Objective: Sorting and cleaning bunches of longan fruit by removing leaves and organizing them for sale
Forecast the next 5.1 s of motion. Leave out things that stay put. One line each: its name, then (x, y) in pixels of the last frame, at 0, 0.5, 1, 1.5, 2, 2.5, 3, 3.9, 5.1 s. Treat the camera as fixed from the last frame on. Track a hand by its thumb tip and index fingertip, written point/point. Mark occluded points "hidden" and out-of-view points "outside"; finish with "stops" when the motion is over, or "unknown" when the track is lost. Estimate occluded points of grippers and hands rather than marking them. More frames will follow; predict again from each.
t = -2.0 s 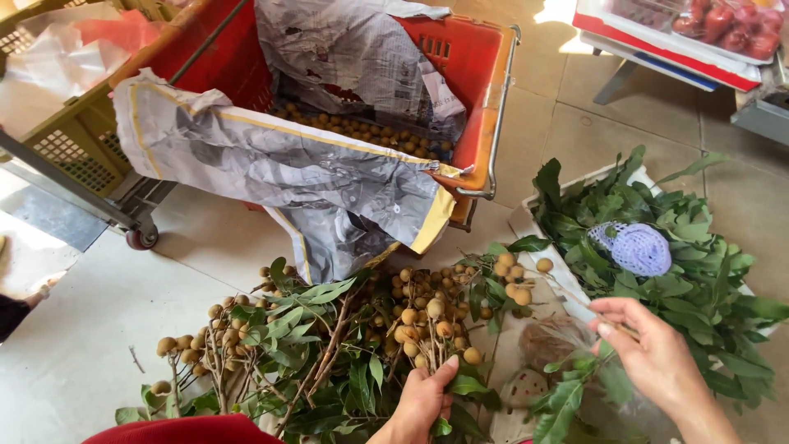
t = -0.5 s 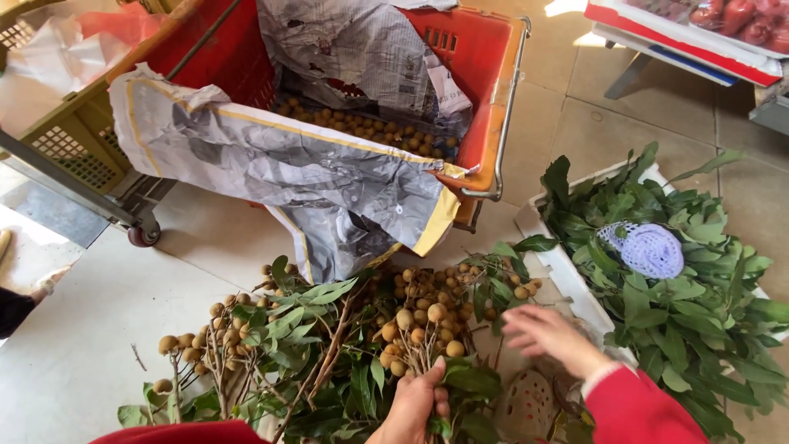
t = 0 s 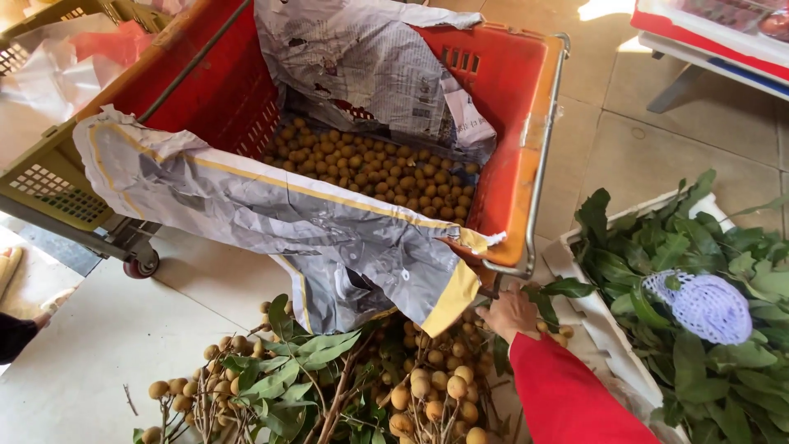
gathered longan bunch: (434, 423) (440, 415) outside outside outside outside outside outside outside
leafy twig: (540, 302) (585, 344) (543, 430) outside outside outside outside outside outside
right hand: (477, 308)/(493, 292) (662, 346)/(653, 329) (626, 427)/(632, 403) outside outside outside outside outside outside

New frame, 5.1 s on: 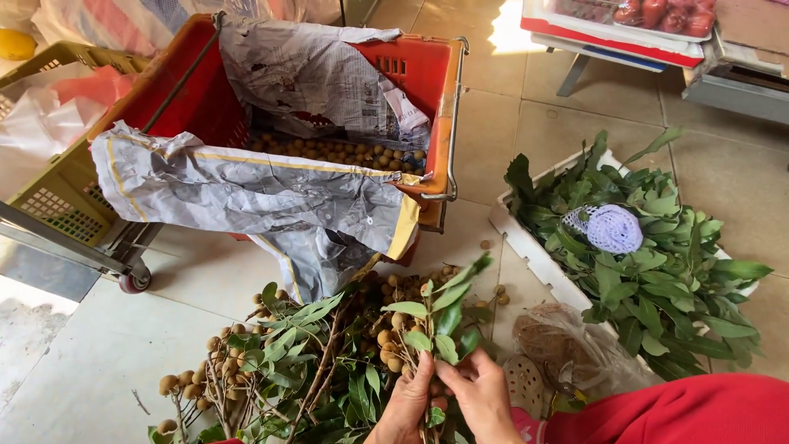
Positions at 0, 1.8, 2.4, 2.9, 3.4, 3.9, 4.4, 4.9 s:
gathered longan bunch: (409, 343) (418, 351) (413, 364) (426, 366) (424, 352) (431, 363) (440, 368) (427, 347)
leafy twig: (444, 314) (533, 363) (542, 319) stops
longan sprig: hidden hidden (389, 310) (434, 289) (440, 336) hidden hidden hidden
longan sprig: hidden hidden hidden hidden (421, 285) (421, 285) (441, 287) (464, 285)
left hand: (427, 349)/(446, 363) (460, 370)/(443, 382) (448, 389)/(424, 401) (449, 374)/(451, 386) (415, 355)/(456, 373) (457, 392)/(448, 398) (448, 360)/(447, 373) (441, 358)/(449, 375)
right hand: (433, 364)/(441, 351) (552, 368)/(574, 403) (398, 306)/(384, 305) (459, 263)/(457, 262) (447, 416)/(437, 394) (455, 323)/(443, 318) (457, 277)/(462, 273) (503, 290)/(498, 278)

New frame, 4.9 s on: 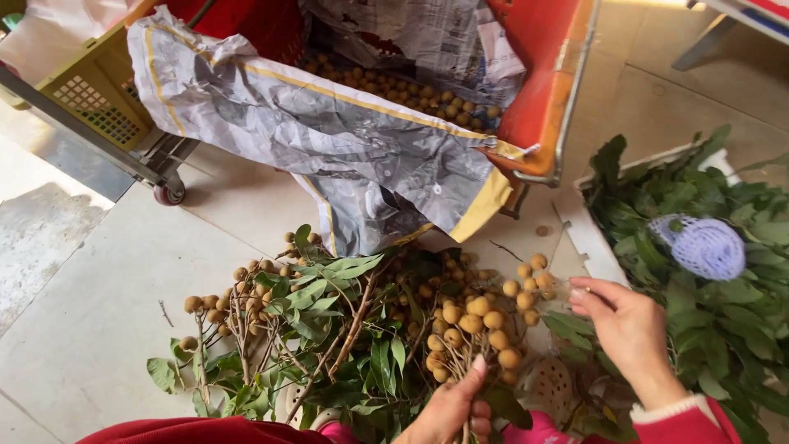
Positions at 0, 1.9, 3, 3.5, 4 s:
gathered longan bunch: (469, 339) (466, 325) (461, 339) (457, 327) (454, 316)
left hand: (483, 357)/(488, 375) (483, 341)/(486, 335) (481, 362)/(500, 369) unknown
right hand: (574, 300)/(571, 284) (529, 302)/(534, 299) (469, 407)/(461, 388) (527, 298)/(525, 290) (553, 290)/(561, 285)

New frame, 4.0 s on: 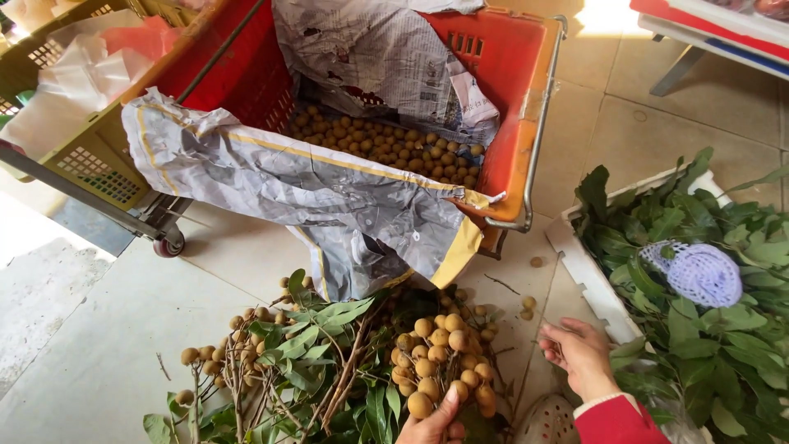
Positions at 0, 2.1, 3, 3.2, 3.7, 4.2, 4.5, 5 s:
gathered longan bunch: (440, 364) (431, 373) (426, 361) (427, 365) (434, 370) (425, 364) stops
small longan sprig: hidden hidden (498, 322) (503, 336) (449, 343) hidden hidden hidden
left hand: (458, 384)/(463, 374) (456, 401)/(455, 403) (447, 383)/(443, 391) (450, 386)/(449, 390) (455, 404)/(447, 397) (446, 410)/(434, 420) (443, 400)/(431, 408) (449, 409)/(430, 408)
right hand: (542, 328)/(551, 323) (715, 187)/(720, 228) (530, 360)/(521, 343) (523, 375)/(522, 352) (441, 443)/(437, 423) (524, 376)/(493, 340) (501, 364)/(497, 367) (503, 386)/(501, 399)

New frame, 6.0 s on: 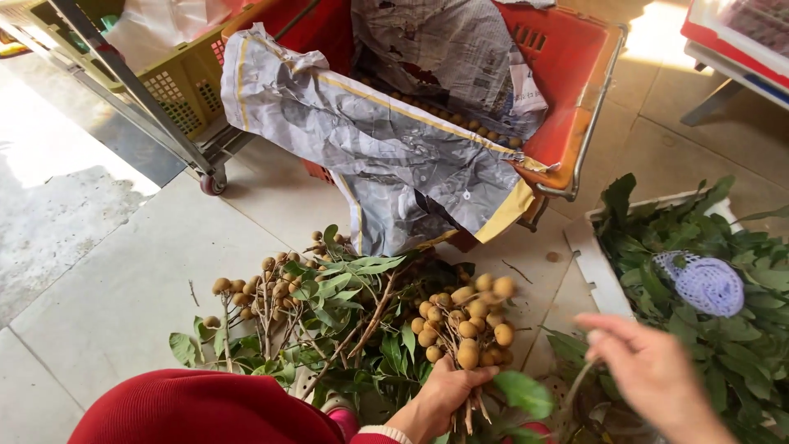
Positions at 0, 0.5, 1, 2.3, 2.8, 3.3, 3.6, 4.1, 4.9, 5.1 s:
gathered longan bunch: (462, 331) (462, 329) (461, 331) hidden hidden (514, 396) (487, 361) (491, 348) (485, 345) (483, 347)
long-stemmed longan sprig: (499, 292) (481, 317) hidden hidden hidden hidden hidden hidden hidden hidden
small longan sprig: hidden hidden hidden (467, 316) (469, 311) (520, 281) (552, 303) (528, 350) hidden hidden
left hand: (497, 365)/(493, 358) (498, 356)/(498, 362) (488, 373)/(478, 375) unknown
right hand: (600, 341)/(581, 318) (526, 403)/(506, 390) outside/(474, 393) (489, 289)/(487, 294) (465, 363)/(451, 360) (554, 287)/(552, 276) (606, 327)/(610, 310) (509, 406)/(510, 394) (500, 411)/(497, 396) (487, 425)/(484, 408)

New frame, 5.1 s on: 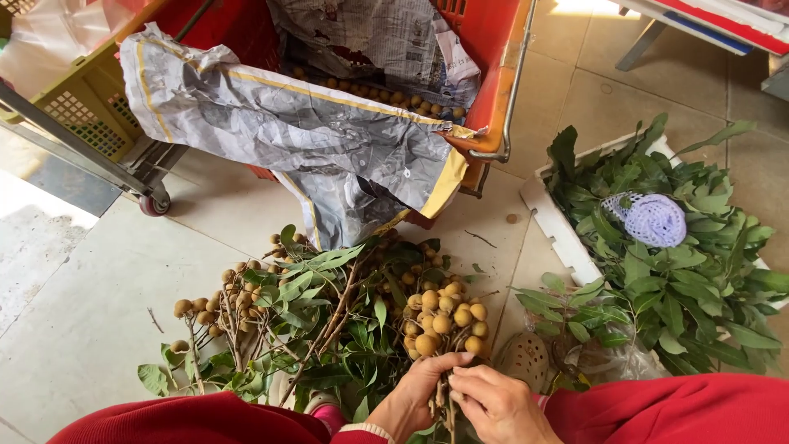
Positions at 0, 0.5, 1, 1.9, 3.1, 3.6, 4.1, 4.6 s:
gathered longan bunch: (443, 323) (409, 288) (389, 272) (392, 275) (413, 289) (416, 301) (418, 303) (399, 292)
small longan sprig: hidden hidden hidden (474, 314) (504, 283) (509, 330) (440, 308) hidden
leafy longan branch: hidden hidden hidden (466, 338) (539, 289) (549, 284) stops
left hand: (472, 353)/(472, 354) (426, 320)/(420, 329) (403, 300)/(397, 305) (409, 307)/(400, 310) (425, 308)/(420, 316) (427, 314)/(418, 326) (445, 326)/(447, 334) (423, 311)/(427, 313)
right hand: (455, 397)/(450, 382) (498, 298)/(496, 303) (494, 295)/(503, 295) (487, 353)/(481, 338) (541, 263)/(536, 262) (540, 319)/(541, 313) (452, 329)/(459, 340) (435, 361)/(424, 338)

